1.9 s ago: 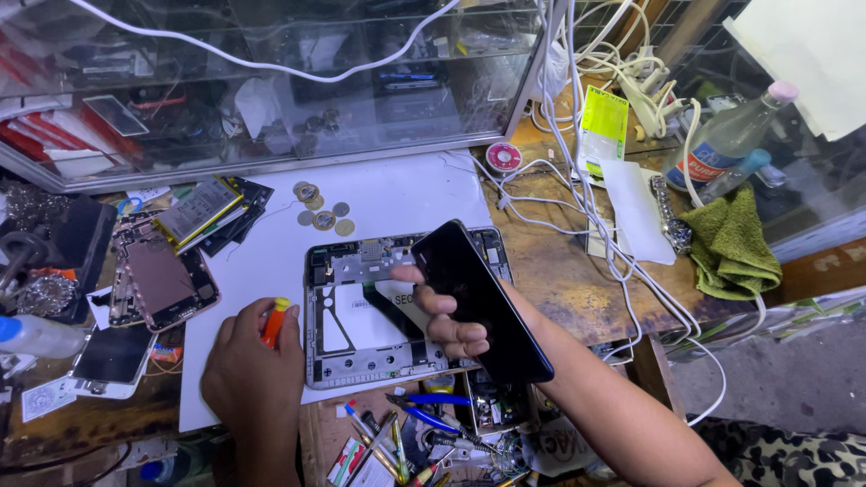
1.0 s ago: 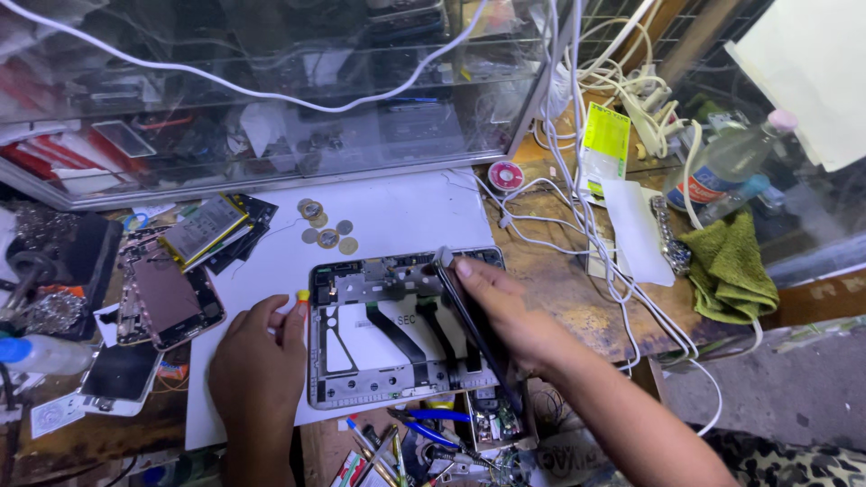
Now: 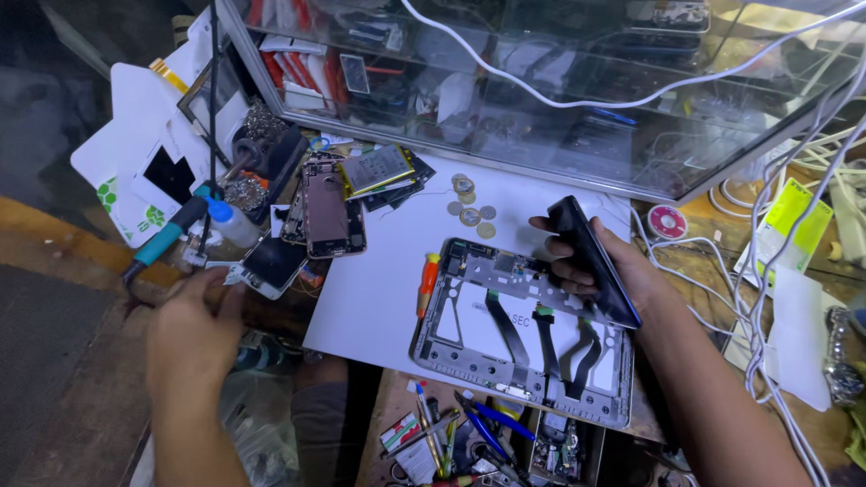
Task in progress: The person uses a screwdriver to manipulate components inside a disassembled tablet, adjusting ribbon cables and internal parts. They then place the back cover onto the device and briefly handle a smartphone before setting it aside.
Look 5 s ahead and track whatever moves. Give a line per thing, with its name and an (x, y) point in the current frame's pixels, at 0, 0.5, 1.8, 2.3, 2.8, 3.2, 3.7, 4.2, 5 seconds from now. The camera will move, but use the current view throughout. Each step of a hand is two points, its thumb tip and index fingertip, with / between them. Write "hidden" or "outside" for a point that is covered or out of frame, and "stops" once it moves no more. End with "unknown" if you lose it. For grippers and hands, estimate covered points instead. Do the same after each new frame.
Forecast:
black smartphone: (594, 262) (597, 262) (548, 272) (594, 243) (608, 339) (556, 269) hidden hidden hidden
orange and yellow screwdriver: (426, 288) (426, 288) (426, 288) (426, 288) (426, 288) (426, 288) (426, 288) (432, 288) (482, 180)
left hand: (239, 289)/(220, 271) (269, 261)/(250, 248) (545, 296)/(530, 285) (538, 370)/(588, 339) (594, 323)/(610, 312) (538, 355)/(548, 340) (465, 306)/(456, 285) (437, 301)/(421, 294) (502, 177)/(504, 187)
right hand: (600, 218)/(534, 225) (608, 216)/(537, 227) (560, 251)/(541, 239) (589, 253)/(555, 223) (561, 289)/(544, 245) (549, 351)/(515, 281) (540, 266)/(534, 253) (532, 280)/(532, 260) (526, 290)/(526, 257)

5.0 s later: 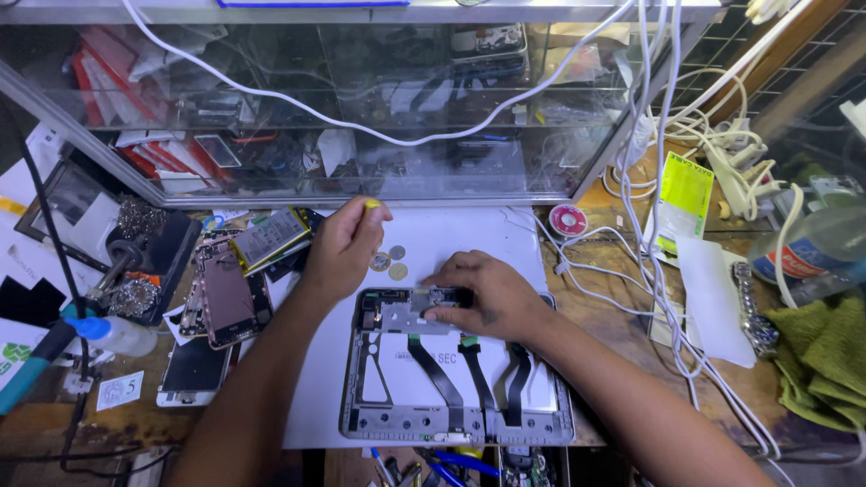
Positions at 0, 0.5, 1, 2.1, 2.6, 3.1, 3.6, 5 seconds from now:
orange and yellow screwdriver: (368, 221) (355, 219) (382, 229) (409, 242) (380, 238) (378, 237) (380, 237) (388, 233)
left hand: (383, 214)/(390, 222) (359, 222)/(360, 221) (407, 261)/(402, 238) (434, 279)/(442, 248) (402, 254)/(406, 233) (402, 256)/(406, 235) (402, 257)/(403, 237) (397, 259)/(392, 229)
right hand: (432, 320)/(427, 286) (432, 295)/(426, 286) (444, 318)/(423, 283) (445, 315)/(428, 285) (449, 317)/(416, 302) (448, 316)/(418, 301) (447, 315)/(418, 301) (444, 277)/(429, 269)

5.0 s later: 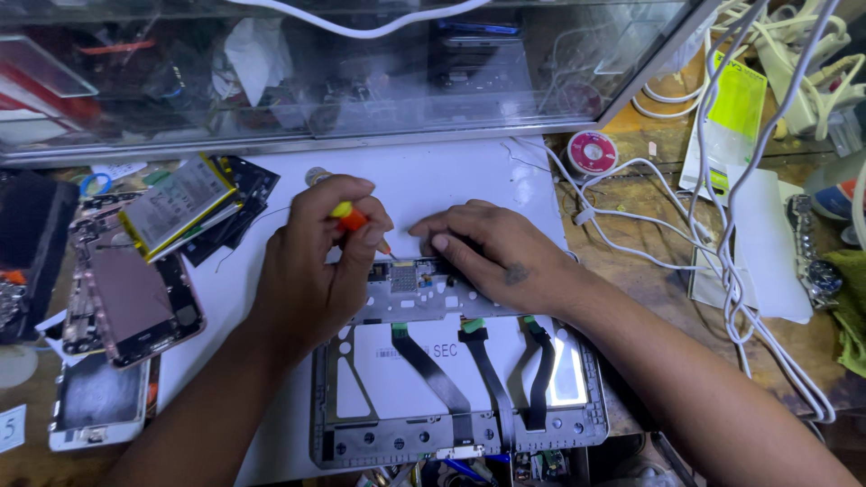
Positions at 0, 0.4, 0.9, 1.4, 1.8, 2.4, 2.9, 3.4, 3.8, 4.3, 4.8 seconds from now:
orange and yellow screwdriver: (365, 230) (386, 238) (389, 238) (411, 241) (420, 241) (331, 203) (317, 202) (320, 205) (304, 194) (276, 273) (272, 363)
left hand: (374, 228)/(362, 185) (391, 242)/(381, 208) (399, 237)/(384, 193) (425, 247)/(423, 194) (422, 249)/(434, 202) (346, 204)/(320, 148) (334, 200)/(318, 143) (337, 203)/(322, 146) (323, 197)/(308, 150) (273, 290)/(271, 252) (358, 337)/(314, 338)
right hand: (439, 244)/(416, 233) (447, 213)/(419, 206) (460, 217)/(418, 212) (434, 260)/(410, 249) (429, 263)/(414, 256) (434, 246)/(412, 240) (424, 306)/(401, 281) (427, 280)/(405, 248) (429, 236)/(410, 234) (430, 352)/(424, 258) (428, 329)/(445, 256)

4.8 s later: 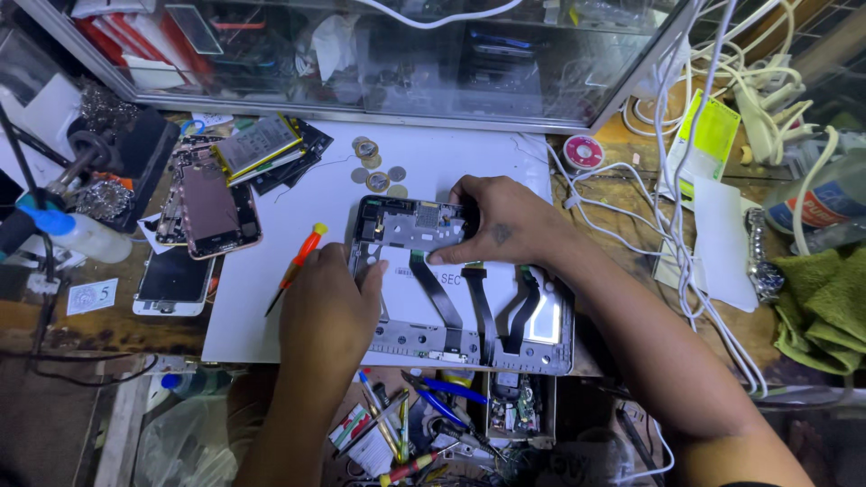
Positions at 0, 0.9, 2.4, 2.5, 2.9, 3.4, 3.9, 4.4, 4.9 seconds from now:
disassembled tablet: (460, 285) (436, 285) (571, 310) (575, 258) (526, 260) (522, 259) (481, 330) (473, 334) (460, 333)
white Samsung tablet back cover: hidden hidden (479, 349) (531, 366) (493, 352) (507, 350) (493, 331) (481, 335) (469, 335)
left hand: (381, 268)/(346, 265) (333, 243)/(318, 247) (497, 431)/(489, 409) (567, 474)/(585, 460) (603, 468)/(618, 422) (596, 480)/(615, 438) (609, 467)/(603, 394) (419, 331)/(372, 294) (407, 324)/(373, 283)
right hand: (439, 267)/(460, 215) (446, 387)/(444, 251) (679, 370)/(657, 354) (661, 376)/(638, 357) (609, 377)/(587, 359) (615, 365)/(570, 360) (625, 366)/(564, 357) (614, 374)/(554, 371) (602, 372)/(542, 368)

